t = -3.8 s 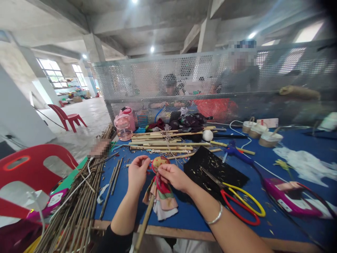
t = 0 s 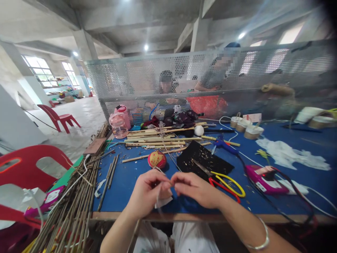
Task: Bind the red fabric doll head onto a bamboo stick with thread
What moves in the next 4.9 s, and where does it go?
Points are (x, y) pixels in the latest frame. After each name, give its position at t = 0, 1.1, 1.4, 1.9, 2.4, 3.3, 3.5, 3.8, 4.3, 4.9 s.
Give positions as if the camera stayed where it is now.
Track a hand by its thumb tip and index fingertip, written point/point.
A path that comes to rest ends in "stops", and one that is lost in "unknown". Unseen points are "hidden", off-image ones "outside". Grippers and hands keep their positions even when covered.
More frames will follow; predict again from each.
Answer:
red fabric doll head on bamboo stick: (157, 166) (156, 178) (156, 177) (157, 176) (155, 175) (155, 177) (155, 180) (153, 175) (155, 180) (156, 181)
thin white thread: (161, 184) (153, 166) (155, 167) (155, 165) (153, 165) (153, 163) (152, 164) (151, 165) (157, 174) (160, 175)
left hand: (172, 183)/(171, 185) (152, 164)/(153, 163) (154, 168)/(156, 172) (154, 166)/(156, 159) (150, 163)/(153, 160) (152, 160)/(154, 159) (155, 158)/(158, 155) (143, 157)/(143, 152) (153, 167)/(157, 164) (156, 169)/(160, 169)
right hand: (173, 185)/(171, 185) (155, 169)/(153, 173) (154, 161)/(156, 169) (156, 164)/(157, 166) (159, 163)/(158, 166) (152, 164)/(151, 167) (153, 172)/(152, 175) (155, 164)/(155, 168) (156, 174)/(158, 172) (158, 170)/(157, 170)

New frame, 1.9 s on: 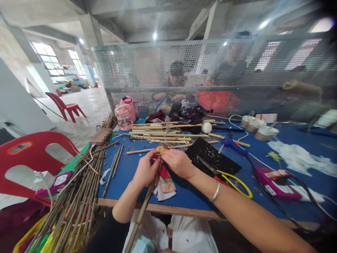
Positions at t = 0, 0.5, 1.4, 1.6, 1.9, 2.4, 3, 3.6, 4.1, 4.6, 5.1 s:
thin white thread: (160, 159) (159, 159) (158, 158) (158, 158) (157, 159) (162, 168) (165, 169) (167, 163) (161, 161) (162, 164) (162, 164)
left hand: (159, 160)/(161, 153) (155, 156)/(158, 154) (158, 154)/(160, 153) (161, 152)/(165, 150) (149, 151)/(148, 146) (158, 161)/(162, 158) (162, 163)/(165, 164) (161, 161)/(164, 161) (155, 153)/(156, 159) (141, 151)/(149, 144) (165, 177)/(171, 159)
right hand: (162, 158)/(162, 160) (164, 158)/(163, 160) (157, 158)/(156, 161) (158, 166)/(157, 169) (161, 158)/(160, 162) (161, 168)/(163, 166) (163, 165)/(162, 164) (166, 158)/(164, 159) (167, 164)/(166, 166) (185, 168)/(183, 154) (187, 169)/(178, 168)

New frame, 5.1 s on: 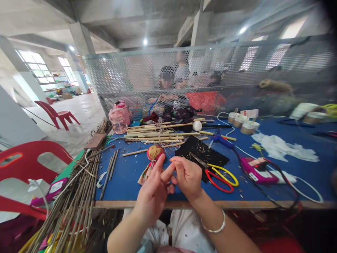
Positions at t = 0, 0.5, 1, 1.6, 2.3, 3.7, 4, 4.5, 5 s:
red fabric doll head on bamboo stick: (154, 160) (154, 160) (158, 163) (153, 164) (158, 176) (165, 197) (161, 179) (155, 172) (160, 154)
thin white thread: (165, 151) (165, 151) (165, 151) (156, 163) (161, 174) (159, 189) (157, 176) (161, 136) hidden
left hand: (156, 170)/(163, 155) (179, 188)/(171, 161) (152, 162)/(147, 161) (154, 168)/(154, 169) (157, 178)/(161, 180) (167, 194)/(173, 205) (163, 178)/(166, 188) (153, 173)/(156, 177) (156, 152)/(160, 156)
right hand: (177, 162)/(169, 163) (171, 155)/(172, 168) (175, 162)/(173, 160) (161, 159)/(163, 167) (162, 174)/(163, 174) unknown

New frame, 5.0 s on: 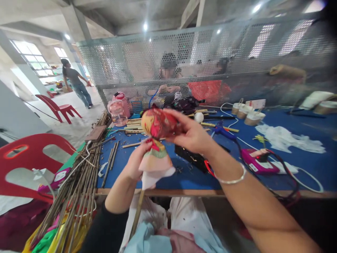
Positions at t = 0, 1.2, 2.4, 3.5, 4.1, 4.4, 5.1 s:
red fabric doll head on bamboo stick: (156, 144) (152, 147) (142, 149) (158, 151) (164, 161) (165, 159) (148, 164)
thin white thread: hidden hidden (159, 139) hidden (171, 146) (164, 146) (160, 157)
left hand: (153, 142)/(158, 146) (150, 118)/(155, 118) (134, 145)/(145, 147) (158, 145)/(160, 158) (145, 148)/(142, 144) (163, 158)/(163, 156) (147, 161)/(151, 165)
right hand: (166, 141)/(162, 111) (153, 138)/(148, 122) (170, 139)/(166, 135) (171, 139)/(166, 135) (176, 152)/(168, 140) (177, 154)/(167, 142) (167, 154)/(166, 159)

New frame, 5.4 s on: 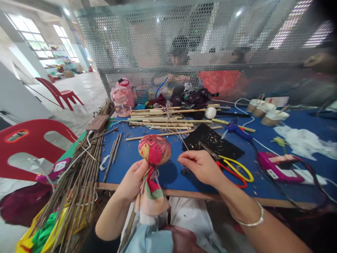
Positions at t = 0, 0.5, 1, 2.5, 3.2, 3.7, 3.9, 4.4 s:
red fabric doll head on bamboo stick: (152, 167) (172, 175) (164, 169) (169, 166) (166, 168) (171, 171) (169, 166) (163, 163)
thin white thread: (182, 143) (167, 170) (178, 140) (184, 135) (159, 137) (181, 135) (181, 135) (164, 165)
left hand: (151, 160)/(153, 172) (180, 176)/(163, 158) (165, 167)/(155, 150) (173, 160)/(171, 143) (153, 136)/(152, 142) (175, 145)/(177, 149) (172, 141)/(174, 147) (158, 170)/(158, 171)
right hand: (180, 159)/(179, 165) (166, 157)/(168, 161) (180, 166)/(182, 157) (178, 162)/(175, 151) (178, 163)/(176, 151) (176, 163)/(177, 154) (172, 161)/(176, 152) (169, 161)/(173, 148)

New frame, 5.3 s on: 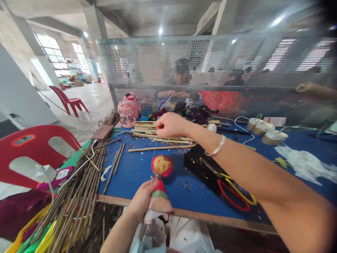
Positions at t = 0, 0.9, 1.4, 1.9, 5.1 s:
red fabric doll head on bamboo stick: (160, 179) (173, 187) (166, 184) (169, 174) (147, 197)
thin white thread: (157, 151) (169, 171) (156, 181) (177, 146) (170, 169)
left hand: (164, 181)/(166, 186) (175, 186)/(177, 192) (165, 187)/(166, 199) (138, 167)/(133, 155) (138, 205)/(143, 209)
right hand: (160, 134)/(162, 136) (166, 160)/(178, 159) (177, 173)/(173, 168) (184, 170)/(176, 155) (214, 226)/(201, 224)

